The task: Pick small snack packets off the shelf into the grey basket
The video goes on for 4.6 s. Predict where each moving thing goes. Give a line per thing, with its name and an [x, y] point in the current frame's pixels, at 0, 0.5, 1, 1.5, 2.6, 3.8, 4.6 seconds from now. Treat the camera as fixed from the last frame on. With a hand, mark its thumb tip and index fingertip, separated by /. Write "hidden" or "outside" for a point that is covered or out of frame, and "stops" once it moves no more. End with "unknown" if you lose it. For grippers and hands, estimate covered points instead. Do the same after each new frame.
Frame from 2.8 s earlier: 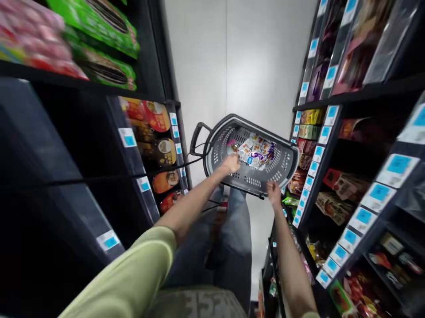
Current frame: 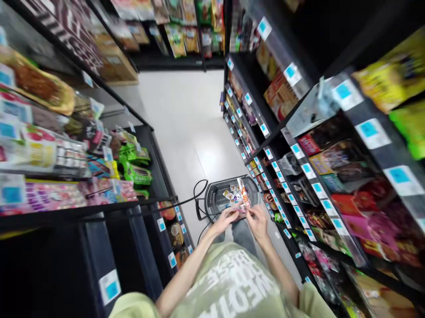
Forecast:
long white and orange snack packet: [243, 194] [249, 239] [298, 268] outside outside outside outside
small pink and white snack packet: [237, 210] [234, 245] [248, 255] [265, 299] outside [335, 311] outside
left hand: [241, 215]/[245, 215] [247, 242]/[250, 231] [257, 262]/[257, 243] [276, 306]/[270, 285] outside outside/[326, 305] outside
right hand: [248, 211]/[246, 214] [257, 257]/[265, 239] [297, 287]/[295, 277] outside outside outside outside

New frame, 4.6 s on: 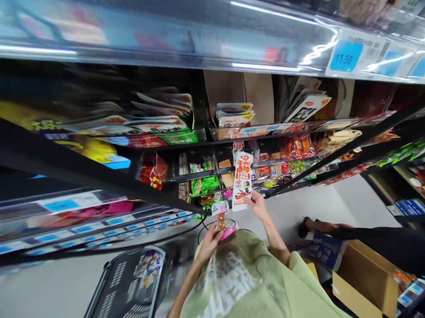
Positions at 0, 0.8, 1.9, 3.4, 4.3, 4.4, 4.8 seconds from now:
grey shopping basket: [127, 284] [127, 284] [127, 284] [127, 284] [127, 284] [127, 284] [152, 293]
long white and orange snack packet: [242, 180] [231, 154] [233, 155] hidden hidden hidden hidden
left hand: [224, 231]/[223, 222] [230, 231]/[228, 223] [223, 234]/[223, 232] outside [104, 298]/[102, 304] [120, 286]/[118, 295] [142, 261]/[141, 265]
right hand: [243, 199]/[241, 194] [228, 158]/[230, 150] unknown

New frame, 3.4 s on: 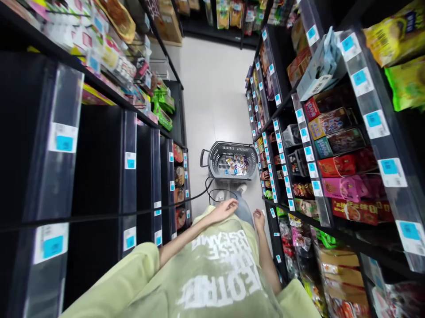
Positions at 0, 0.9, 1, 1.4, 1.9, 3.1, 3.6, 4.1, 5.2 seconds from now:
bunch of purple and white snack packets: hidden hidden hidden hidden hidden [225, 156] [221, 159] [222, 161] [222, 165]
left hand: [237, 207]/[239, 205] [241, 161]/[236, 158] [238, 160]/[232, 158] [239, 157]/[236, 156] [240, 160]/[239, 160] [225, 155]/[221, 156] [221, 157]/[218, 160] [222, 159]/[218, 162] [221, 163]/[217, 165]

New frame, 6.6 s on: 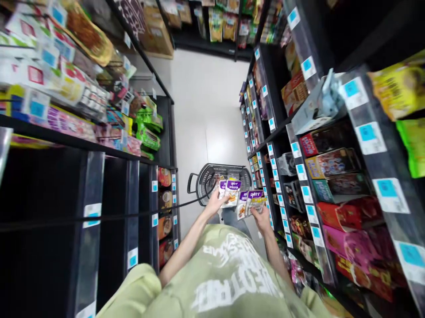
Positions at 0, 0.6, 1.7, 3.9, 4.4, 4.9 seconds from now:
bunch of purple and white snack packets: [229, 193] [231, 224] [248, 291] outside outside outside
purple and white snack packet: [240, 199] [249, 233] hidden hidden hidden hidden
yellow and white snack packet: [242, 199] [251, 271] outside hidden outside outside
left hand: [231, 196]/[228, 188] [228, 228]/[226, 211] [251, 312]/[254, 274] outside/[269, 311] outside/[277, 299] outside

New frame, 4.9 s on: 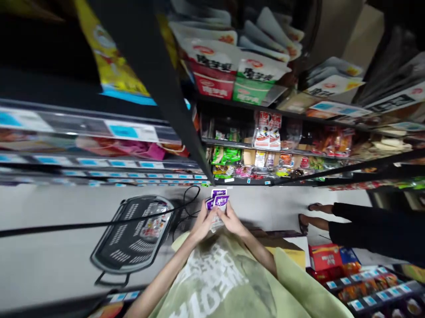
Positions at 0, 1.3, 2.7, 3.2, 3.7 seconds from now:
bunch of long white and orange snack packets: hidden hidden [127, 237] [138, 234] [147, 232]
left hand: [216, 204]/[216, 200] [173, 237]/[181, 233] [139, 236]/[138, 238] unknown

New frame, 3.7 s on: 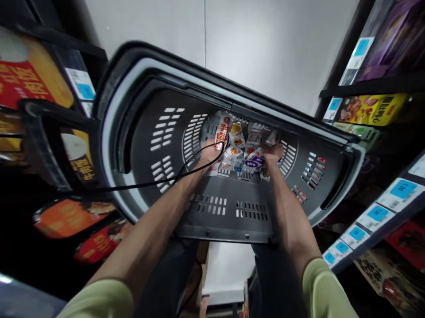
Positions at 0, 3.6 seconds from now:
bunch of long white and orange snack packets: [221, 137] [215, 200]
left hand: [224, 150]/[222, 147] [218, 221]/[210, 206]
right hand: [262, 144]/[270, 143] [253, 144]/[257, 138]

